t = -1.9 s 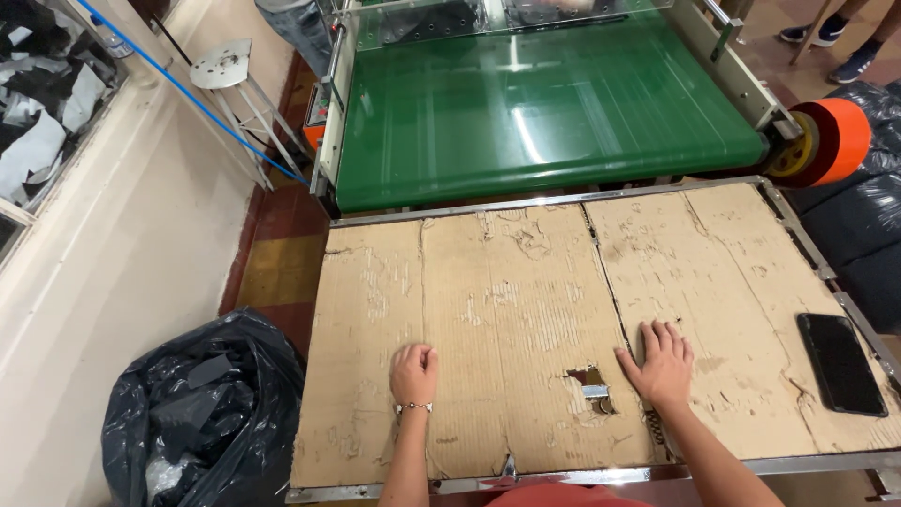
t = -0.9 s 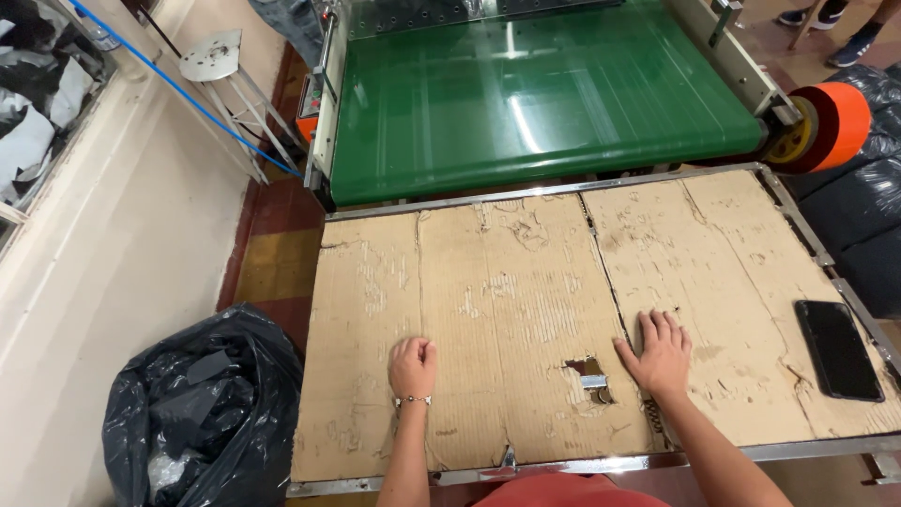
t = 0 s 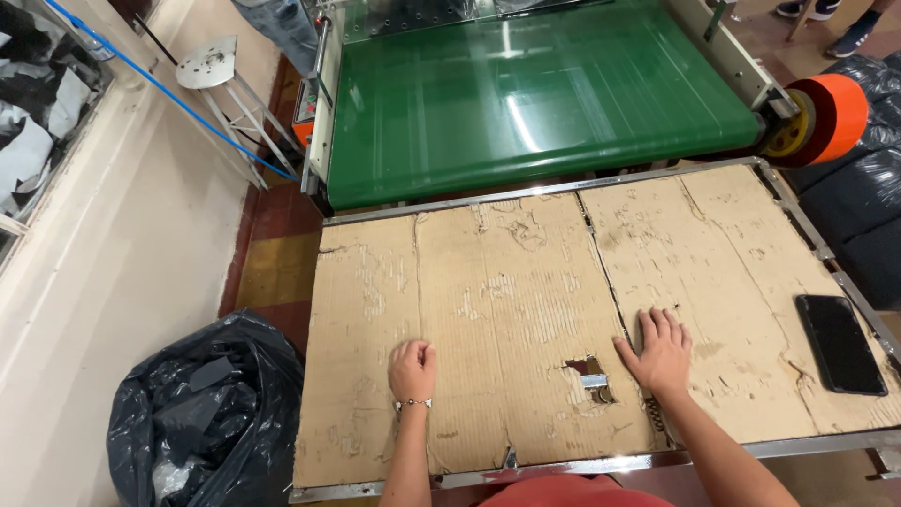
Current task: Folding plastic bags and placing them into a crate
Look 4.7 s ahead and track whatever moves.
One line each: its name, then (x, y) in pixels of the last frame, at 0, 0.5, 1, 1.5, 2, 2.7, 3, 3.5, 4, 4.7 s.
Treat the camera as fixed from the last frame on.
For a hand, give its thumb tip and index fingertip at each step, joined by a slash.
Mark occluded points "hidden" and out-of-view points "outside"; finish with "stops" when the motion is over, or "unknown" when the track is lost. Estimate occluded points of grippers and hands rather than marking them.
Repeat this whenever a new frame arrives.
stack of black plastic bags: hidden hidden hidden (584, 26) (584, 26) (643, 232) (647, 244) (642, 244) (639, 230) (643, 228)
left hand: (430, 346)/(426, 349) (430, 346)/(426, 349) (438, 300)/(435, 301) (450, 233)/(452, 238) (428, 208)/(441, 213) (521, 477)/(525, 476) (612, 365)/(596, 320) (639, 372)/(641, 370) (632, 425)/(650, 390) (648, 436)/(637, 368)
right hand: (613, 339)/(640, 311) (612, 338)/(639, 311) (632, 282)/(645, 271) (638, 206)/(629, 209) (639, 167)/(617, 185) (650, 383)/(648, 395) (630, 375)/(634, 387) (777, 371)/(751, 384) (759, 313)/(775, 331) (764, 313)/(795, 275)

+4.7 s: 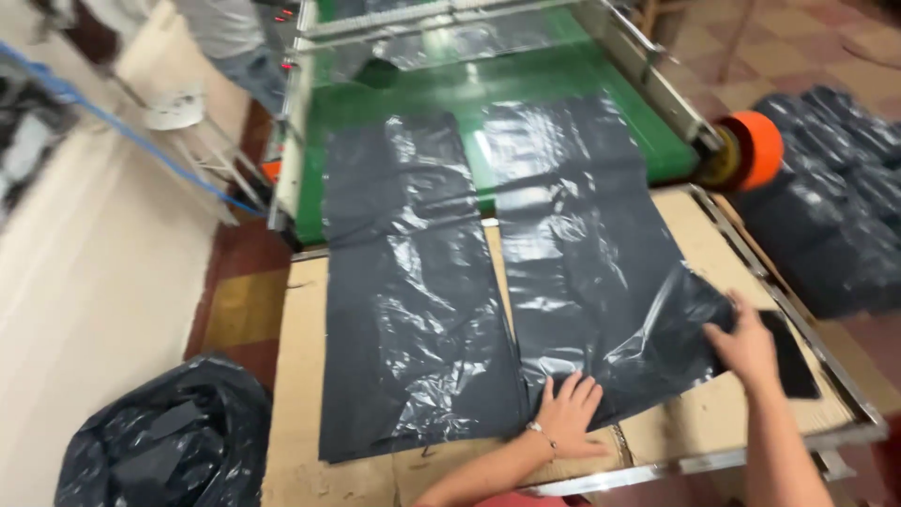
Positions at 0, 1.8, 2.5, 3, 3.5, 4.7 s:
stack of black plastic bags: (591, 253) (683, 291) (605, 295) (632, 297) (613, 341) (692, 359)
left hand: (610, 452)/(598, 386) (593, 314)/(592, 304) (508, 276)/(491, 274) (519, 282)/(549, 290) (511, 329)/(490, 313) (599, 338)/(618, 370)
right hand: (707, 327)/(731, 291) (863, 288)/(876, 272) (635, 224)/(640, 204) (662, 244)/(668, 240) (710, 407)/(695, 373) (694, 439)/(684, 449)

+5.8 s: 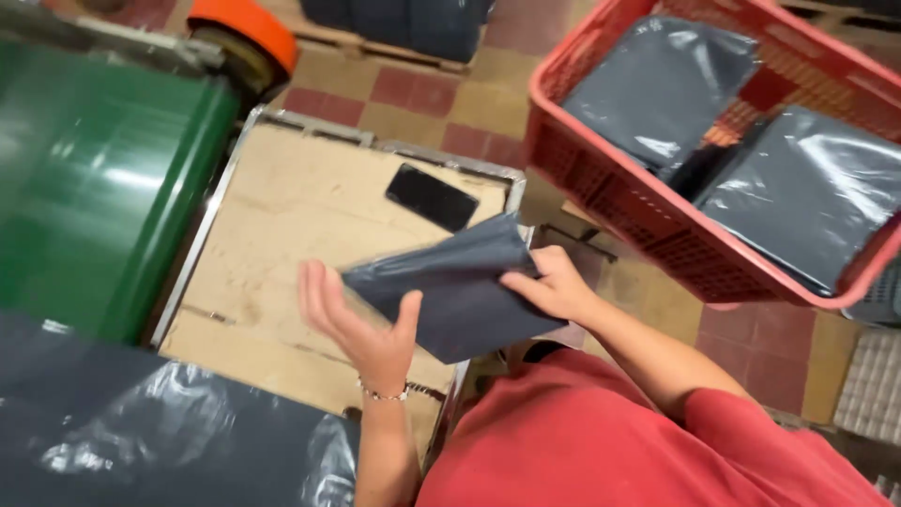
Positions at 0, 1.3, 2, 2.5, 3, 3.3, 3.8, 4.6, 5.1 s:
stack of black plastic bags: (458, 289) (663, 103) hidden hidden hidden hidden hidden hidden hidden
stack of black plastic bags: (155, 422) (155, 422) outside (166, 486) outside outside outside stops
left hand: (415, 289)/(343, 270) (675, 149)/(635, 96) outside outside outside outside outside outside outside
right hand: (505, 275)/(513, 278) (639, 70)/(636, 27) (459, 267)/(445, 264) outside outside (339, 506)/(315, 495) (361, 432)/(343, 407) (369, 424)/(349, 401) (370, 424)/(349, 403)

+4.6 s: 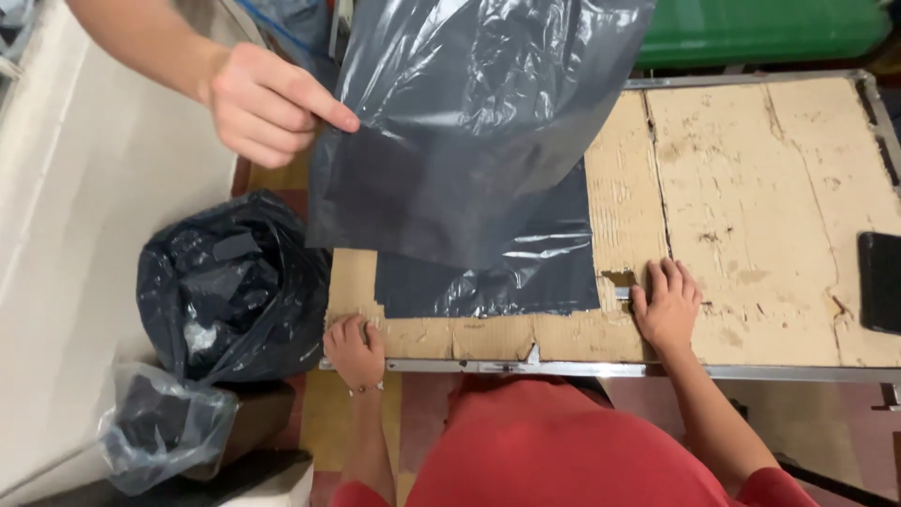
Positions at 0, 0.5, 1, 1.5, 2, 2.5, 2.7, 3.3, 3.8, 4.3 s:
stack of black plastic bags: (486, 279) (486, 279) (486, 279) (482, 176) (479, 161) (483, 143) (484, 128) (481, 131) stops
left hand: (367, 322)/(363, 319) (366, 323)/(361, 322) (367, 324)/(363, 322) (437, 318)/(425, 307) (483, 309)/(461, 277) (480, 304)/(458, 270) (441, 288)/(421, 263) (376, 274)/(373, 282) (375, 275)/(368, 280) (410, 286)/(384, 273)
right hand: (633, 287)/(651, 261) (634, 288)/(648, 262) (633, 287)/(649, 262) (576, 252)/(596, 233) (568, 227)/(584, 227) (560, 222)/(585, 218) (556, 237)/(583, 232) (552, 228)/(559, 228) (545, 221)/(556, 219) (536, 243)/(558, 223)

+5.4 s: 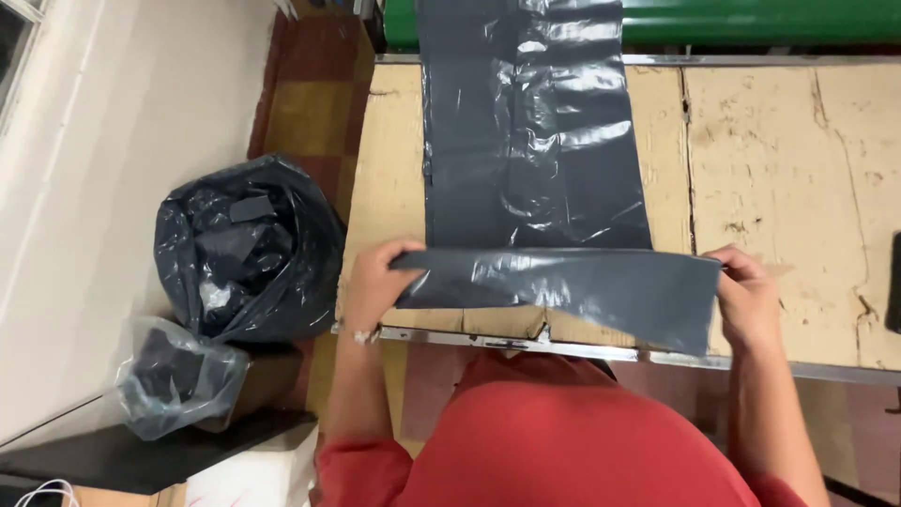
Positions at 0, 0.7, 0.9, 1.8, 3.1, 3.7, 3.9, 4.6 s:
stack of black plastic bags: (532, 176) (527, 170) (528, 172) (529, 154) (532, 166) (525, 92) (523, 96) (521, 162)
left hand: (422, 271)/(428, 250) (435, 214)/(434, 227) (437, 224)/(437, 237) (470, 208)/(448, 180) (431, 246)/(452, 235) (426, 129)/(415, 146) (430, 187)/(416, 197) (430, 240)/(410, 241)
right hand: (698, 268)/(702, 261) (630, 240)/(636, 245) (629, 246)/(639, 246) (646, 208)/(642, 216) (687, 283)/(696, 273) (620, 59)/(623, 67) (627, 152)/(636, 148) (640, 219)/(659, 209)

